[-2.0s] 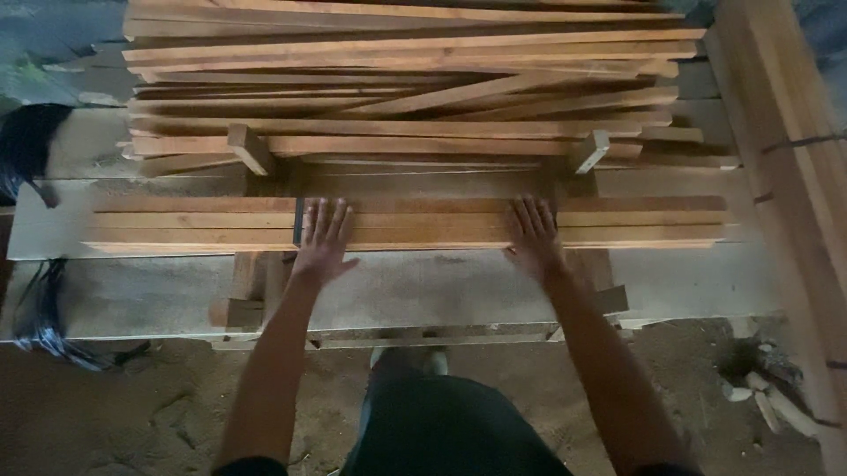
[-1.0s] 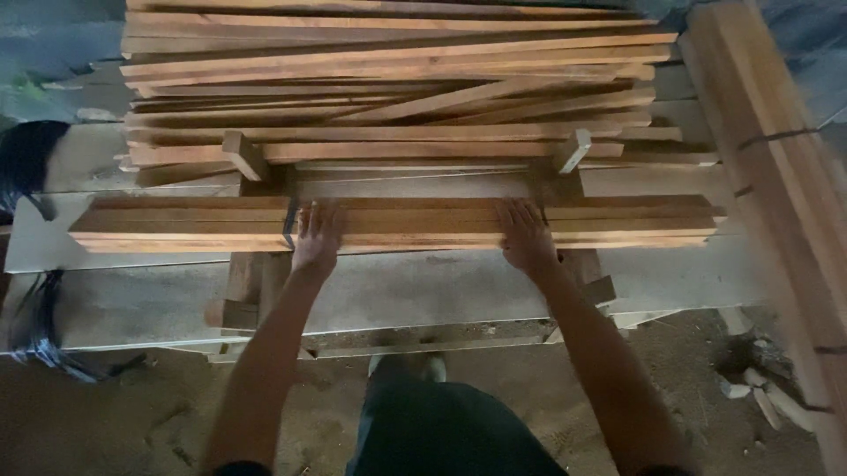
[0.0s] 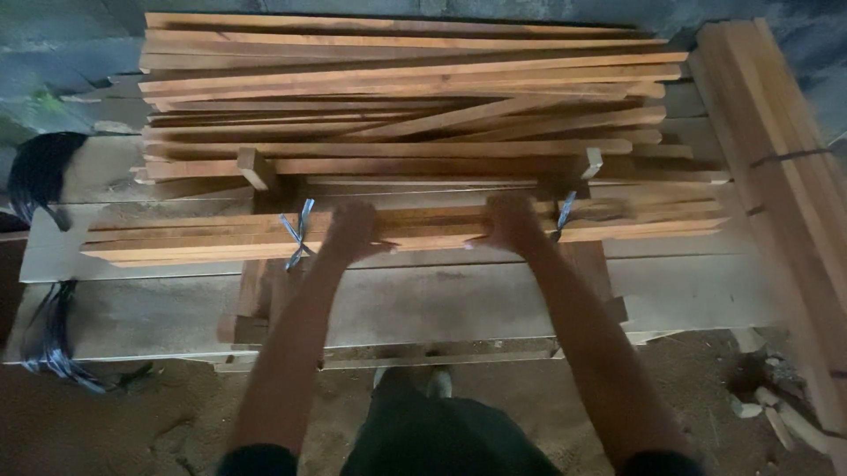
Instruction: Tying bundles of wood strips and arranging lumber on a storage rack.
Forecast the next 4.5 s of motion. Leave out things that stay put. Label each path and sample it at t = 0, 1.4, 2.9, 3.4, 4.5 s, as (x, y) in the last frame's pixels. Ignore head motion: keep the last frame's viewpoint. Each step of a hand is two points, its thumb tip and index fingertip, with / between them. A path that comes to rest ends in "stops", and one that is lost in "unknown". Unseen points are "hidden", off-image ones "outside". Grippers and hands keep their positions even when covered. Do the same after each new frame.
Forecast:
tied bundle of wood strips: (410, 229) (409, 247) (418, 236) (408, 240) (428, 239)
left hand: (391, 247)/(373, 207) (419, 259)/(392, 229) (411, 239)/(397, 212) (413, 281)/(406, 279) (394, 236)/(384, 242)
right hand: (468, 246)/(486, 208) (446, 255)/(467, 228) (457, 240)/(467, 206) (447, 217)/(467, 226) (450, 236)/(485, 229)

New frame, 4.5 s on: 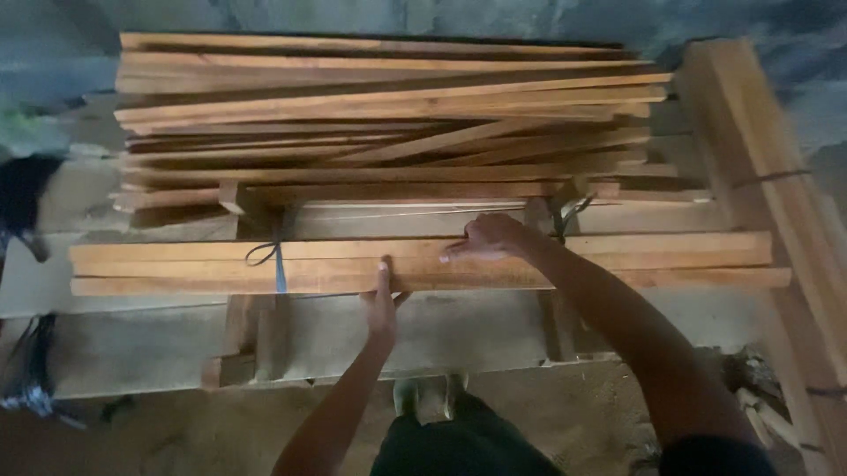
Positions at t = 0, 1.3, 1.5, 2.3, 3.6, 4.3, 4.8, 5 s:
tied bundle of wood strips: (421, 264) (735, 234) (767, 253) (844, 233) (828, 231) (814, 232) (806, 235) (823, 236)
left hand: (386, 263)/(376, 265) (717, 189)/(641, 195) (746, 213)/(698, 218) (841, 196)/(784, 206) (824, 214)/(777, 187) (772, 223)/(742, 190) (778, 212)/(743, 182) (795, 212)/(759, 177)
right hand: (444, 263)/(479, 251) (761, 297)/(830, 296) (784, 314)/(821, 320) outside (831, 269)/outside outside (833, 280)/outside (835, 283)/outside

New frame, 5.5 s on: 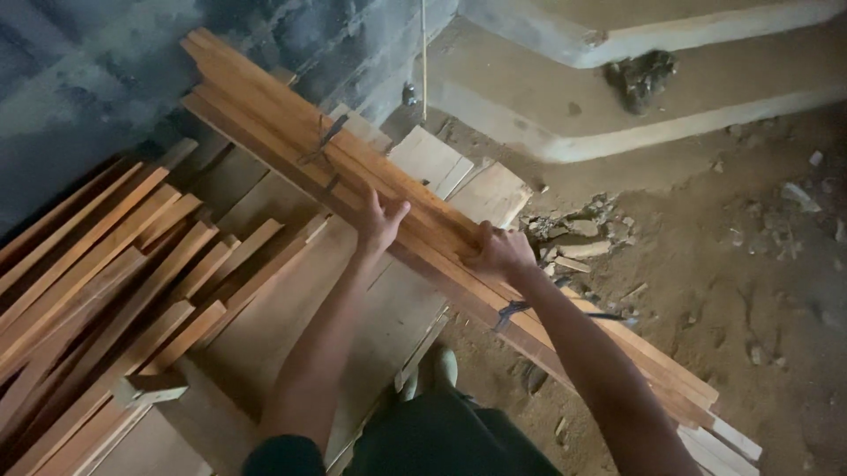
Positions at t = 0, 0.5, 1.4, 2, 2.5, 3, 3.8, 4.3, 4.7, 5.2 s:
tied bundle of wood strips: (426, 217) (412, 223) (408, 232) (414, 231) (418, 233) (429, 233) stops
left hand: (405, 208)/(370, 189) (391, 211)/(348, 191) (381, 221)/(339, 198) (387, 217)/(347, 195) (376, 219)/(345, 194) (345, 233)/(326, 198) (320, 394)/(286, 352) outside outside outside
right hand: (461, 265)/(485, 244) (455, 265)/(476, 246) (447, 275)/(468, 248) (457, 268)/(469, 252) (442, 247)/(459, 230) (384, 250)/(396, 213) (301, 422)/(320, 363) outside outside outside

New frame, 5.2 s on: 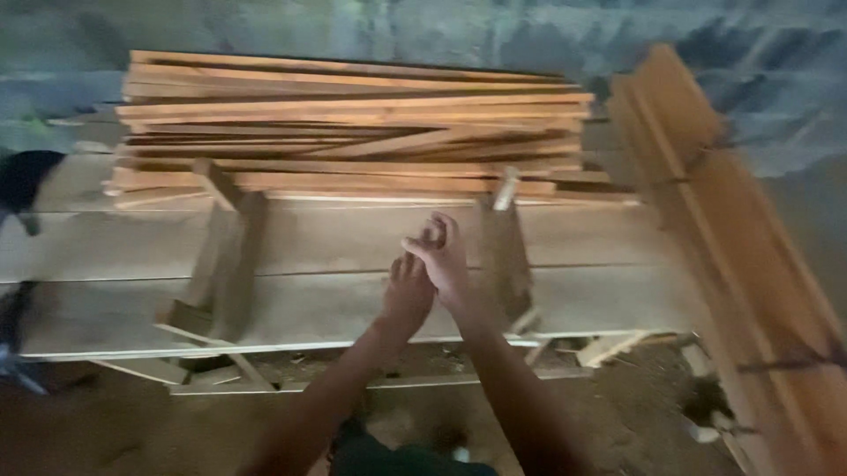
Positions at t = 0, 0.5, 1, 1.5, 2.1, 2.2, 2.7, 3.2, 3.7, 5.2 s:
long wood strip: (351, 168) (351, 168) (351, 168) (351, 168) (351, 168) (351, 168) (351, 168) (351, 168) (334, 212) (325, 205)
left hand: (435, 278)/(434, 254) (368, 246)/(374, 227) (318, 220)/(332, 242) (331, 191)/(329, 187) (323, 176)/(315, 153) (318, 166)/(311, 147) (295, 150)/(282, 126) (290, 165)/(271, 133) (284, 216)/(275, 199) (268, 215)/(254, 197)
right hand: (397, 240)/(433, 213) (377, 214)/(366, 221) (315, 247)/(318, 223) (371, 181)/(384, 170) (423, 147)/(427, 140) (426, 144)/(429, 137) (443, 135)/(449, 105) (429, 156)/(438, 121) (421, 218)/(427, 197) (446, 208)/(447, 192)

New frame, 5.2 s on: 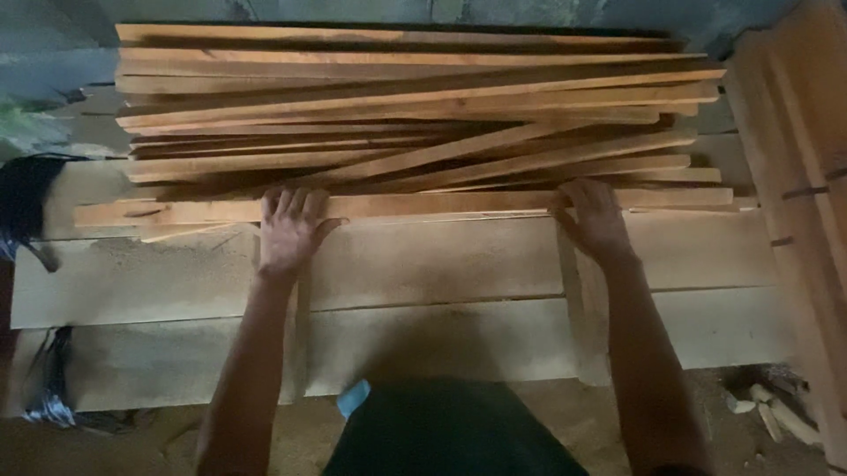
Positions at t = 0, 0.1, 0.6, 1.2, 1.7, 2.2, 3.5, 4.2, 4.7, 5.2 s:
long wood strip: (408, 205) (409, 213) (406, 243) (413, 246) (415, 245) (414, 247) (410, 248) (420, 249) stops
left hand: (340, 218)/(322, 197) (337, 232)/(325, 209) (347, 259)/(333, 241) (349, 264)/(334, 246) (345, 252)/(341, 245) (343, 259)/(340, 240) (358, 253)/(352, 253) (350, 249)/(334, 246) (349, 263)/(323, 245) (341, 237)/(331, 235)
right hand: (553, 208)/(558, 189) (549, 218)/(554, 196) (527, 248)/(526, 229) (518, 260)/(526, 228) (523, 242)/(521, 237) (517, 254)/(524, 233) (486, 242)/(498, 248) (510, 230)/(533, 246) (514, 230)/(534, 244) (508, 223)/(527, 201)

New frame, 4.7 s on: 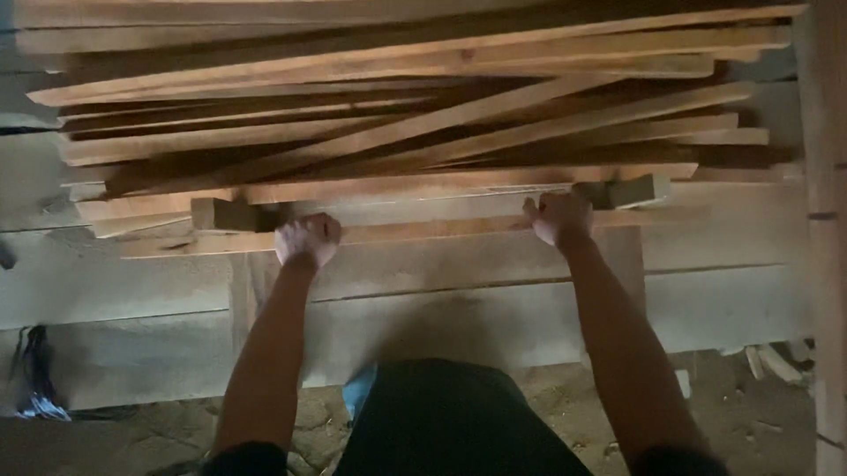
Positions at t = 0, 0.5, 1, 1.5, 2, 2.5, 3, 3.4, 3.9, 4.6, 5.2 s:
long wood strip: (434, 155) (434, 155) (434, 155) (434, 155) (432, 154) (432, 141) (440, 125) (420, 124) (430, 135) (448, 190) (443, 223)
left hand: (345, 239)/(316, 218) (334, 216)/(323, 213) (309, 201)/(296, 184) (325, 168)/(305, 174) (334, 171)/(331, 157) (336, 171)/(325, 161) (332, 164)/(323, 150) (335, 126)/(316, 115) (355, 143)/(307, 120) (342, 200)/(307, 173) (347, 240)/(324, 218)
right hand: (527, 208)/(548, 224) (520, 201)/(543, 176) (514, 191)/(519, 166) (527, 163)/(539, 154) (504, 156)/(506, 128) (500, 137)/(510, 105) (504, 129)/(521, 106) (514, 136)/(536, 122) (530, 150)/(560, 126) (562, 201)/(590, 167) (538, 230)/(554, 203)

